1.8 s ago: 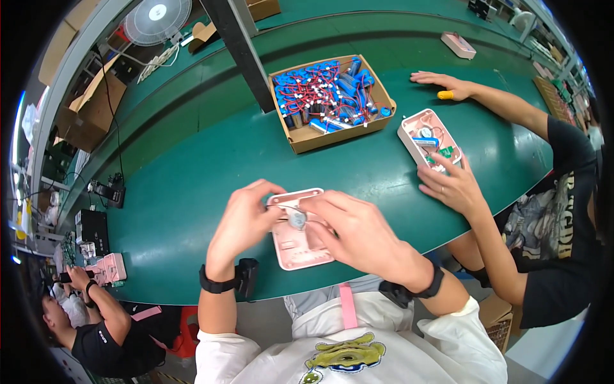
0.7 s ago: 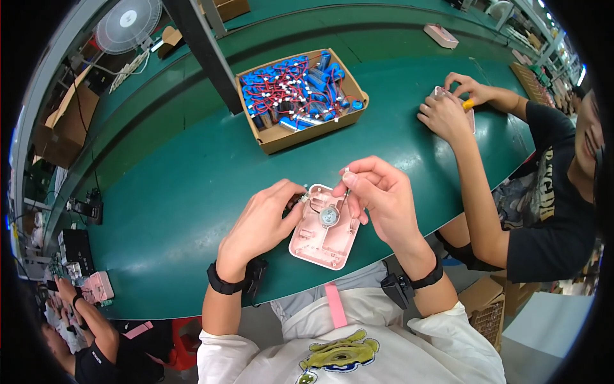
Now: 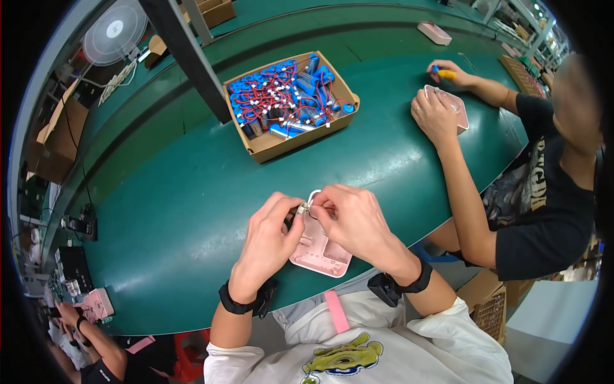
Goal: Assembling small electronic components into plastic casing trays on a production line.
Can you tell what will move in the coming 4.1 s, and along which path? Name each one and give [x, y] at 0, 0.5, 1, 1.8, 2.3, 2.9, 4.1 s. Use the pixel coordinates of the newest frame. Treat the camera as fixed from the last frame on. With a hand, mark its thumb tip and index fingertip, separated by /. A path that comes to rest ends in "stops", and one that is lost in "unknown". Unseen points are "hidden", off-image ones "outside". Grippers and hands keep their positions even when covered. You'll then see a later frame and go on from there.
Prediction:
blue battery with wire lead: hidden hidden hidden [337, 105] [347, 127] [330, 201] hidden
right hand: [318, 207]/[322, 202] [315, 206]/[319, 202] [318, 205]/[319, 204] [338, 101]/[330, 85] [346, 81]/[343, 74] [330, 168]/[324, 162] [316, 207]/[314, 206]

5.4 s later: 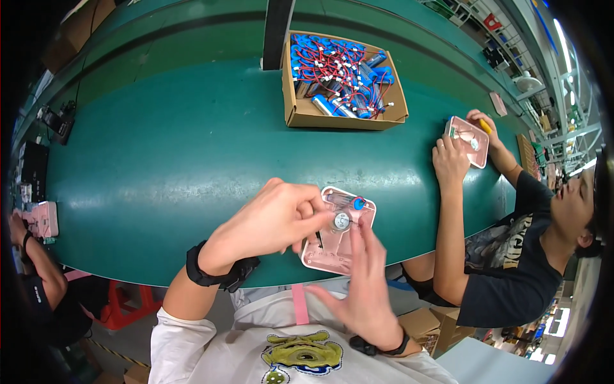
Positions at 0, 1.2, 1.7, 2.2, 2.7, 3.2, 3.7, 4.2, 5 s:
pink plastic casing with speaker: [338, 231] [402, 140] [416, 152] stops
pink plastic casing with speaker: hidden hidden [45, 249] [58, 232] [66, 222] [73, 212] [312, 222] [353, 233] [362, 240]
pink plastic casing with speaker: hidden hidden [35, 249] [35, 249] [43, 231] [41, 215] [228, 157] [294, 164] [286, 166]
blue battery with wire lead: [351, 203] hidden hidden hidden hidden hidden [431, 131] stops
small green circuit board: [318, 235] hidden hidden hidden hidden hidden [418, 156] stops
small green circuit board: hidden hidden [48, 271] hidden hidden hidden [272, 258] [318, 257] [307, 240]
small green circuit board: hidden hidden hidden hidden hidden hidden hidden [243, 181] [261, 198]
left hand: [327, 218]/[325, 217] [308, 188]/[309, 186] [278, 156]/[279, 154] [62, 209]/[53, 201] [55, 227]/[52, 226] [56, 216]/[54, 219] [248, 192]/[244, 182] [297, 204]/[297, 195] [305, 241]/[298, 226]
right hand: [317, 283]/[353, 230] [395, 154]/[418, 123] [356, 218]/[360, 211] [355, 216]/[360, 209] [357, 215]/[362, 209] [355, 221]/[361, 209] [355, 224]/[359, 213] [316, 238]/[309, 223] [368, 218]/[359, 207]

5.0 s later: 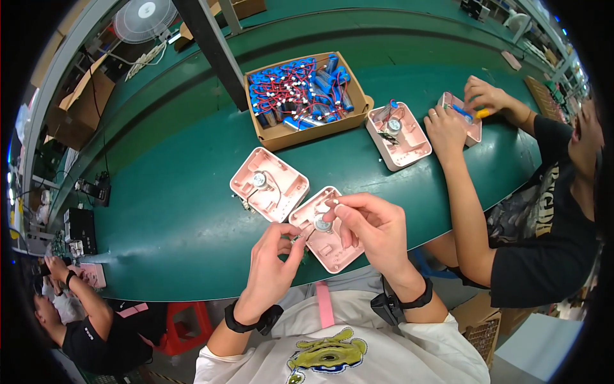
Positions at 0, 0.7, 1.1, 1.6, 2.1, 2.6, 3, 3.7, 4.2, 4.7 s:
pink plastic casing with speaker: [328, 230] [338, 221] stops
blue battery with wire lead: hidden hidden hidden hidden hidden [334, 98] [338, 103] [324, 187] [327, 192] [329, 196]
small green circuit board: [294, 239] [314, 221] [312, 213] [312, 220] [313, 220] [312, 222] [313, 221] [309, 218] stops
left hand: [304, 242]/[296, 230] [319, 228]/[316, 213] [317, 221]/[312, 208] [319, 228]/[314, 213] [320, 229]/[314, 216] [319, 226]/[315, 215] [320, 228]/[316, 216] [317, 224]/[315, 212] [316, 222]/[312, 212] [313, 223]/[308, 216]
right hand: [339, 210]/[329, 202] [358, 197]/[354, 197] [329, 218]/[335, 216] [328, 221]/[333, 220] [329, 219]/[332, 217] [347, 110]/[351, 105] [361, 60]/[353, 51] [356, 164]/[354, 158] [325, 218]/[328, 211] [324, 222]/[326, 218]

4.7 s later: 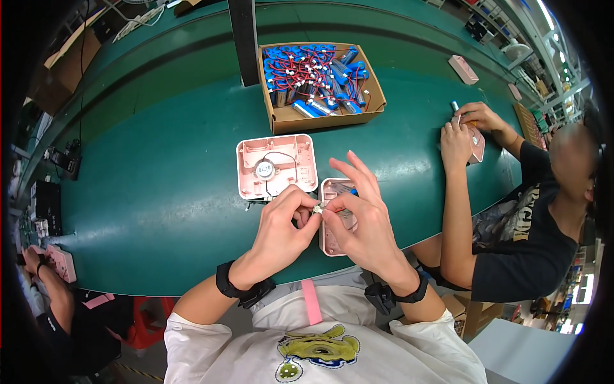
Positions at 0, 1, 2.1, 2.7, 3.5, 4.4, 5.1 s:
pink plastic casing with speaker: [345, 217] [346, 220] [390, 167] [405, 153] [419, 144] stops
pink plastic casing with speaker: [277, 166] [277, 166] [334, 190] [302, 199] [301, 191] [318, 208] [322, 221]
blue battery with wire lead: [347, 190] [344, 196] [400, 147] [416, 137] [425, 124] stops
small green circuit board: [316, 209] [321, 238] [393, 186] [407, 172] [416, 158] stops
small green circuit board: [258, 202] hidden [364, 203] [316, 224] [273, 208] [298, 174] [301, 188]
left hand: [315, 216]/[311, 208] [317, 216]/[315, 205] [347, 237]/[345, 207] [295, 241]/[302, 213] [258, 224]/[260, 198] [300, 181]/[297, 168] [304, 194]/[304, 184]
right hand: [330, 216]/[333, 212] [338, 261]/[366, 203] [383, 195]/[413, 152] [392, 180]/[421, 141] [331, 211]/[318, 206] [354, 172]/[345, 168] [357, 177]/[347, 180]

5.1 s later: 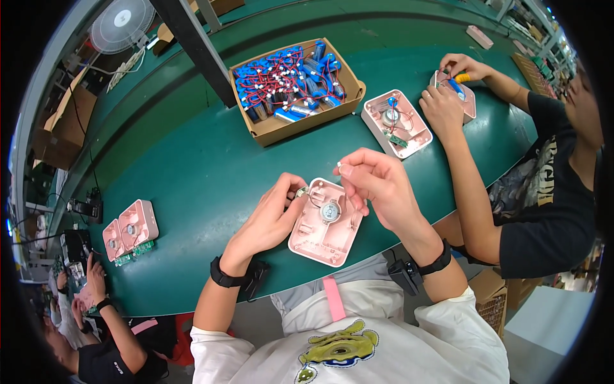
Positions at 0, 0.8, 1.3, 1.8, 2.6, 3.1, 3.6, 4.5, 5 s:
pink plastic casing with speaker: [326, 222] [335, 229] stops
blue battery with wire lead: hidden hidden hidden hidden hidden hidden [330, 88] [341, 194] [340, 202]
small green circuit board: [299, 193] [321, 199] [317, 205] [312, 203] [319, 207] stops
left hand: [303, 199]/[302, 188] [321, 210]/[321, 196] [322, 219]/[325, 201] [316, 211]/[313, 202] [322, 213]/[316, 206] stops
right hand: [343, 173]/[336, 178] [347, 196]/[345, 193] [350, 200]/[349, 195] [341, 203]/[343, 197] [335, 207]/[337, 205] [335, 203]/[335, 201] [350, 89]/[349, 81] [354, 165]/[341, 155] [354, 187]/[343, 177]

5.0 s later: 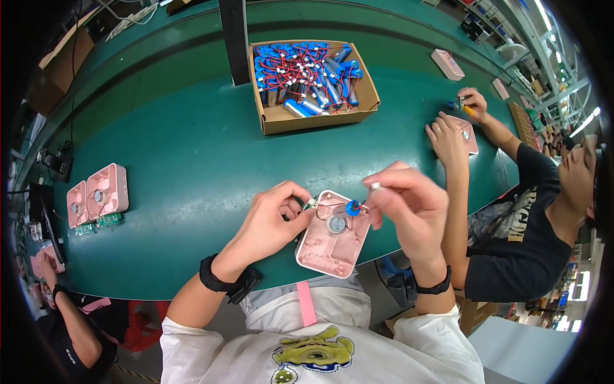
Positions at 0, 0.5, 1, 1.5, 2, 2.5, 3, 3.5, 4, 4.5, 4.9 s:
pink plastic casing with speaker: [333, 234] [333, 234] [333, 234] [333, 234] [333, 234] [333, 234] [333, 234] [331, 237] [333, 229] [399, 152] [404, 139]
blue battery with wire lead: [351, 208] [339, 205] [342, 209] [345, 212] [344, 218] [342, 220] [337, 212] [335, 213] [325, 221] [397, 131] [402, 120]
small green circuit board: [310, 204] [311, 210] [310, 207] [312, 205] [311, 206] [311, 209] [302, 215] [311, 247] [327, 266] hidden hidden
left hand: [311, 216]/[307, 204] [309, 217]/[310, 206] [312, 215]/[308, 206] [313, 213]/[307, 207] [312, 213]/[306, 208] [309, 215]/[307, 209] [307, 213]/[304, 201] [307, 242]/[303, 230] [320, 274]/[323, 259] [189, 227]/[183, 211] [123, 202]/[113, 197]
right hand: [367, 196]/[359, 184] [370, 190]/[360, 179] [340, 207]/[340, 201] [332, 205]/[335, 202] [325, 212]/[328, 210] [323, 211]/[324, 211] [334, 225]/[339, 202] [329, 266]/[356, 205] [321, 264]/[350, 206] [395, 164]/[415, 124] [399, 151]/[422, 114]

